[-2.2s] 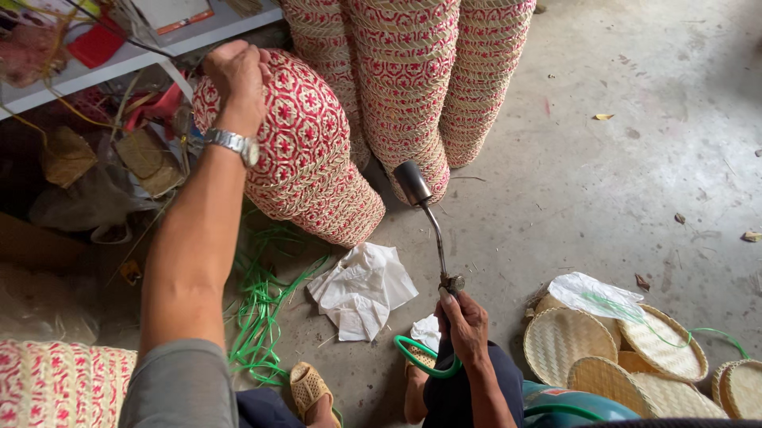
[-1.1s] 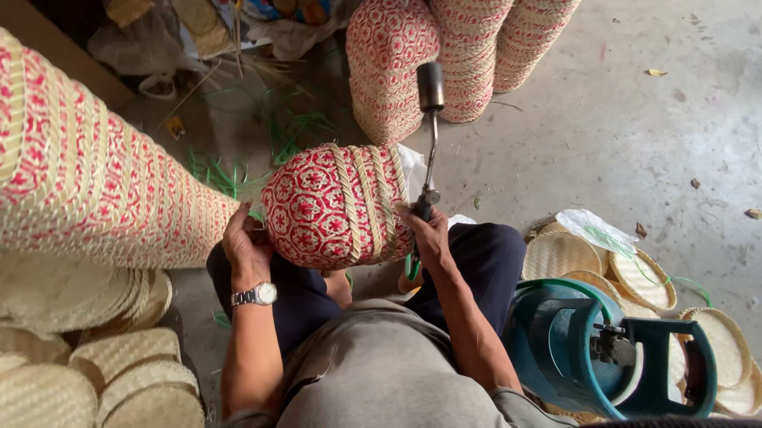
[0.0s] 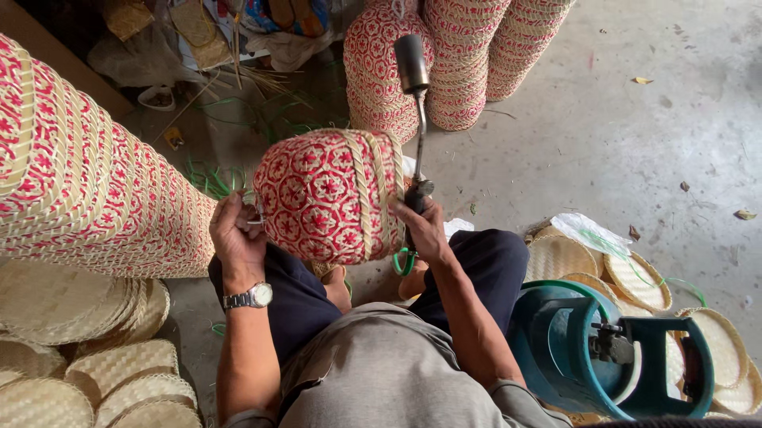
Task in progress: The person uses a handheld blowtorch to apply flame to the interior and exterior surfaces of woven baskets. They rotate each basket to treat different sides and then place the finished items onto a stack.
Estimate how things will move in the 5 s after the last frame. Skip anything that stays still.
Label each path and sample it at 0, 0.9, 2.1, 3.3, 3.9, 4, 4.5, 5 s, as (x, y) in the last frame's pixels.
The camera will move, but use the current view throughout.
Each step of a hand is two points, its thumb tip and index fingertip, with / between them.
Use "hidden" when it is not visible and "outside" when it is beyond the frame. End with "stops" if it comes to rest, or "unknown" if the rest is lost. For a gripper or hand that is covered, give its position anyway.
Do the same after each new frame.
handheld gas blowtorch: (420, 133) (432, 132) (396, 195) (418, 170) (431, 160) (431, 162) (427, 161) (425, 154)
red-patterned woven basket with loop handle: (312, 197) (328, 195) (243, 127) (256, 148) (269, 181) (274, 189) (270, 207) (285, 206)
red-patterned woven basket with loop handle: (371, 196) (396, 197) (334, 245) stops
red-patterned woven basket with loop handle: (393, 194) hidden (436, 245) stops
left hand: (230, 198)/(233, 198) (246, 195)/(251, 193) (162, 138)/(171, 150) (171, 121)/(171, 121) (187, 134)/(190, 137) (188, 139)/(191, 142) (193, 161)/(205, 169) (224, 177)/(242, 174)
right hand: (399, 203)/(399, 210) (405, 205)/(401, 201) (431, 237)/(440, 233) (462, 209)/(469, 216) (484, 196)/(499, 215) (483, 194)/(498, 213) (482, 193)/(499, 213) (469, 190)/(483, 200)

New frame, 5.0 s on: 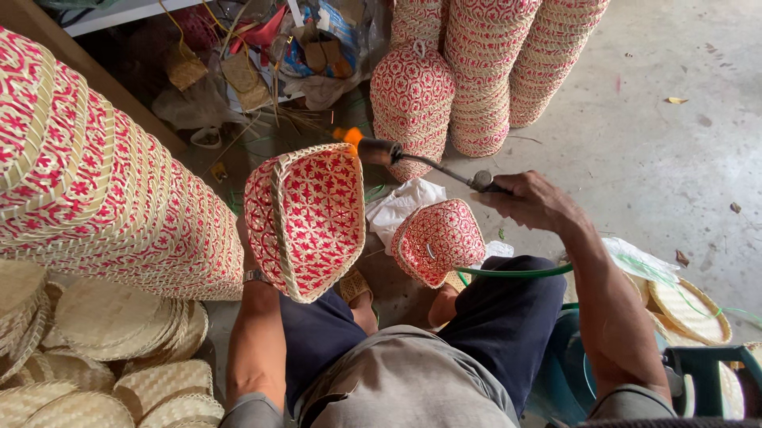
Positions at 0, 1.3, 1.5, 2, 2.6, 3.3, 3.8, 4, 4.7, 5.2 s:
handheld gas blowtorch: (435, 166) (445, 136) (454, 115) (450, 115) (350, 202) (370, 185) (363, 191) (375, 188) (386, 198) (424, 180)
red-patterned woven basket with loop handle: (306, 220) (356, 207) (379, 216) (358, 185) (350, 179) (345, 183) (346, 171) (331, 162) (321, 157) (321, 161)
left hand: (251, 194)/(268, 190) (304, 204)/(329, 193) (289, 206)/(312, 195) (317, 218)/(321, 216) (332, 224)/(327, 216) (334, 229)/(308, 209) (337, 227)/(338, 229) (319, 223)/(318, 213) (317, 214)/(295, 197) (312, 215)/(291, 198)
right hand: (479, 199)/(494, 208) (423, 198)/(433, 201) (440, 179)/(455, 173) (454, 175)/(459, 177) (380, 235)/(387, 229) (402, 217)/(407, 210) (392, 221)/(398, 220) (395, 221)/(406, 220) (412, 232)/(429, 234) (444, 222)/(463, 228)

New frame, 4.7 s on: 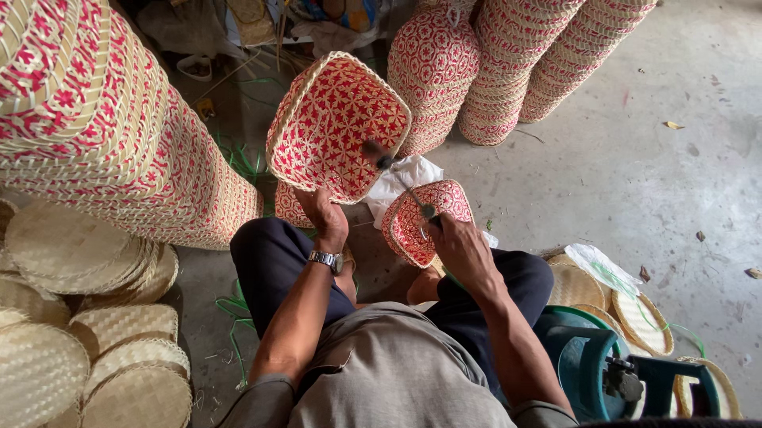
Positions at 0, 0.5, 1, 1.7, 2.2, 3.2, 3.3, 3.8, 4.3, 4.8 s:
handheld gas blowtorch: (405, 185) (447, 173) (447, 172) (397, 179) (494, 134) (453, 178) (457, 179) (455, 180) (460, 182) (451, 187)
red-patterned woven basket with loop handle: (338, 128) (338, 133) (340, 138) (373, 164) (400, 170) (333, 158) (332, 161) (314, 155) (302, 134) (297, 112)
left hand: (324, 188)/(303, 167) (319, 188)/(299, 166) (305, 172)/(297, 164) (326, 175)/(327, 177) (350, 186)/(350, 193) (294, 156)/(292, 162) (286, 154)/(285, 157) (241, 149)/(251, 151) (234, 152)/(254, 137) (240, 147)/(261, 128)
right hand: (427, 225)/(442, 230) (460, 221)/(477, 230) (463, 218)/(480, 228) (431, 219)/(434, 213) (457, 192)/(471, 203) (481, 226)/(502, 245) (482, 224)/(504, 244) (490, 231)/(510, 250) (488, 231)/(508, 250) (477, 236)/(495, 255)

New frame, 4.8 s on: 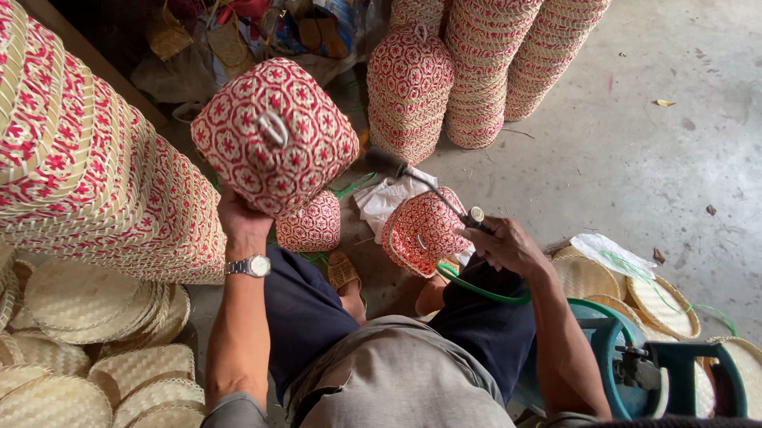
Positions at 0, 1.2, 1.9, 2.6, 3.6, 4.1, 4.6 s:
handheld gas blowtorch: (430, 188) (434, 171) (410, 184) (413, 178) (426, 173) (433, 179) (420, 177)
red-patterned woven basket with loop handle: (275, 136) (311, 161) (336, 167) (314, 148) (298, 132) (289, 128) (306, 141)
left hand: (224, 176)/(243, 155) (260, 168)/(265, 181) (305, 178)/(317, 176) (310, 179)/(315, 172) (257, 165)/(259, 151) (237, 161)/(245, 148) (245, 157)/(251, 147)
right hand: (461, 233)/(482, 249) (460, 214)/(482, 230) (444, 222)/(452, 218) (441, 225)/(456, 223) (448, 222)/(463, 235) (463, 222)/(484, 239) (466, 216)/(478, 230)

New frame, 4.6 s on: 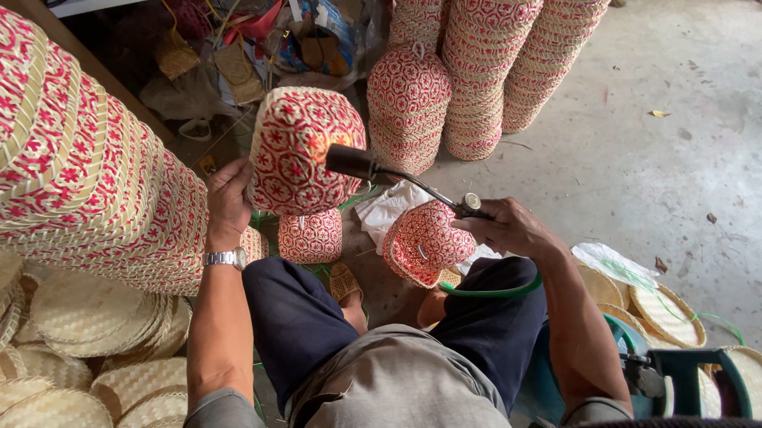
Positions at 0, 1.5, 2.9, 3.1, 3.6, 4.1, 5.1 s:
handheld gas blowtorch: (417, 183) (406, 201) (450, 165) (437, 192) (425, 186) (442, 142) (371, 111)
red-patterned woven basket with loop handle: (306, 150) (283, 132) (289, 160) (275, 137) (289, 147) (267, 165) (278, 192)
left hand: (247, 167)/(252, 157) (247, 170)/(256, 167) (223, 175)/(234, 169) (228, 180)/(242, 158) (252, 177)/(260, 171) (246, 198)/(255, 183) (292, 196)/(268, 186)
right hand: (462, 220)/(475, 234) (441, 235)/(457, 246) (481, 201)/(507, 220) (470, 222)/(491, 240) (453, 222)/(469, 232) (455, 187)/(456, 192) (386, 143)/(392, 152)

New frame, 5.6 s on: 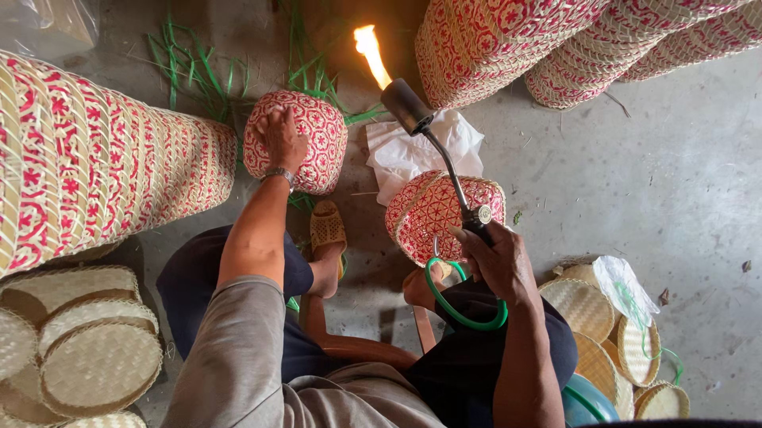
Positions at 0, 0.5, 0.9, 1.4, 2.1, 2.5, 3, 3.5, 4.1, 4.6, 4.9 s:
handheld gas blowtorch: (445, 158) (449, 158) (520, 174) (539, 261) (605, 329) (571, 329) (565, 324) (452, 361) (518, 353) (525, 371) (521, 366)
red-patterned woven basket with loop handle: (296, 140) (297, 145) (318, 213) (311, 275) (301, 267) outside stops
red-patterned woven basket with loop handle: hidden hidden (392, 187) (404, 235) (458, 274) (418, 310) (373, 216) (339, 186) (325, 225) (291, 223) (278, 204)
left hand: (304, 137)/(290, 108) (302, 157)/(268, 131) (261, 206)/(257, 187) (244, 269)/(253, 255) (285, 242)/(246, 211) (390, 356)/(403, 291) (324, 281)/(332, 273) (281, 293)/(301, 280) (233, 308)/(247, 287) (159, 302)/(189, 304) (154, 296)/(191, 254)
right hand: (457, 230)/(469, 253) (451, 234)/(465, 248) (466, 257)/(463, 239) (463, 326)/(473, 315) (509, 366)/(520, 358) (501, 384)/(510, 370) (524, 376)/(530, 365) outside/(480, 407) (558, 422)/(547, 402) outside outside/(547, 415)

